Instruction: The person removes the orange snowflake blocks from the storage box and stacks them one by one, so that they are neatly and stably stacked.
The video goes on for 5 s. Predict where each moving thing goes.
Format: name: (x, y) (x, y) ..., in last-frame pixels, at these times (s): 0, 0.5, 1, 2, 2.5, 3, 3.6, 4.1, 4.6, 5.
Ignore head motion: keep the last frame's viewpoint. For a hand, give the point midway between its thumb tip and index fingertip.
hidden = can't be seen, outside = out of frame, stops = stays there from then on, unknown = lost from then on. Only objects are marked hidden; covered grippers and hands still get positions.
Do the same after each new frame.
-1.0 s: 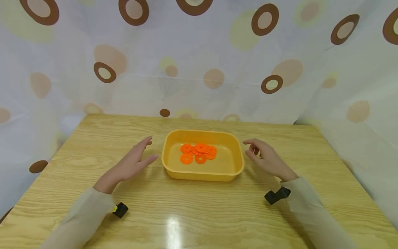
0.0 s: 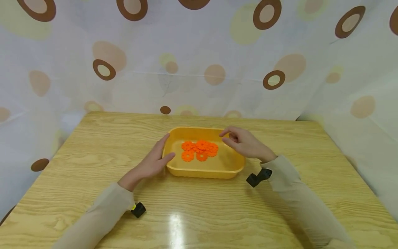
right hand: (224, 138) (215, 133) (211, 130) (206, 141) (206, 143) stops

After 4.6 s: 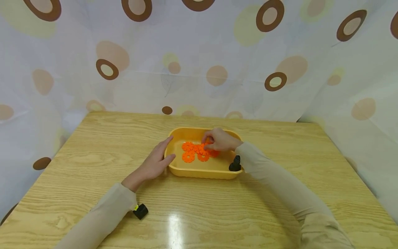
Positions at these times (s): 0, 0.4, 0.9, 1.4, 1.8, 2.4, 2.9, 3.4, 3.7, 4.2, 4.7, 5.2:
orange snowflake block: (206, 146) (207, 148) (205, 148) (210, 138) (223, 135) (236, 138) (249, 142) (255, 157) (253, 158) stops
right hand: (207, 146) (208, 145) (208, 141) (215, 132) (227, 129) (241, 134) (253, 138) (256, 151) (256, 151) (255, 150) (251, 143) (243, 135)

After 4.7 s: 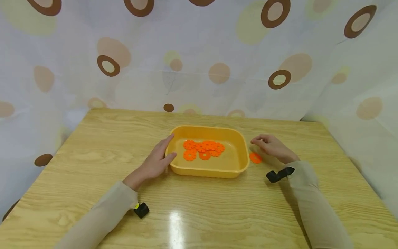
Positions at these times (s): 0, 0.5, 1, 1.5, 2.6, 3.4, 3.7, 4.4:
right hand: (253, 142) (245, 134) (225, 133) (218, 135) (221, 145) (222, 151) stops

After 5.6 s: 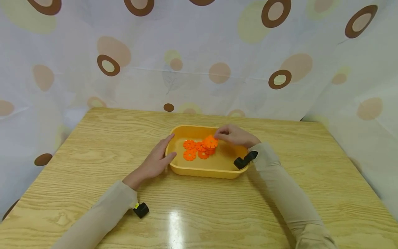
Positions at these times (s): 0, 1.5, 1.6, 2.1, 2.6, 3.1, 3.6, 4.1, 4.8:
orange snowflake block: (210, 142) (228, 136) (228, 136) (232, 137) (246, 139) (259, 141) (258, 152) (257, 156) (256, 157)
right hand: (218, 138) (235, 133) (235, 134) (240, 135) (254, 138) (267, 141) (264, 148) (261, 150) (262, 146)

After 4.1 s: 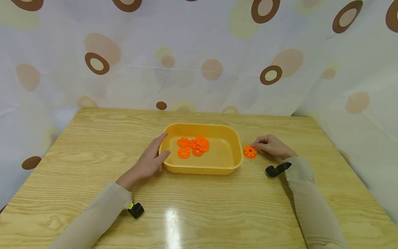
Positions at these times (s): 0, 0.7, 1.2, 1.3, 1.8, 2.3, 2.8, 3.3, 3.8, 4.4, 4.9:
right hand: (254, 146) (255, 142) (254, 139) (254, 137) (243, 127) (225, 123) (214, 125) (208, 133) (206, 138) stops

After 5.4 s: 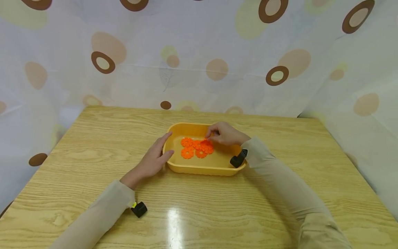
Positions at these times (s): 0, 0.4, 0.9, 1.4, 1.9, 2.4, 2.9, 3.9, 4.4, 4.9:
orange snowflake block: (205, 142) (205, 141) (206, 135) (210, 130) (221, 132) (234, 134) (248, 137) (255, 152) stops
right hand: (211, 139) (211, 139) (211, 132) (217, 127) (228, 129) (242, 131) (256, 135) (260, 150) stops

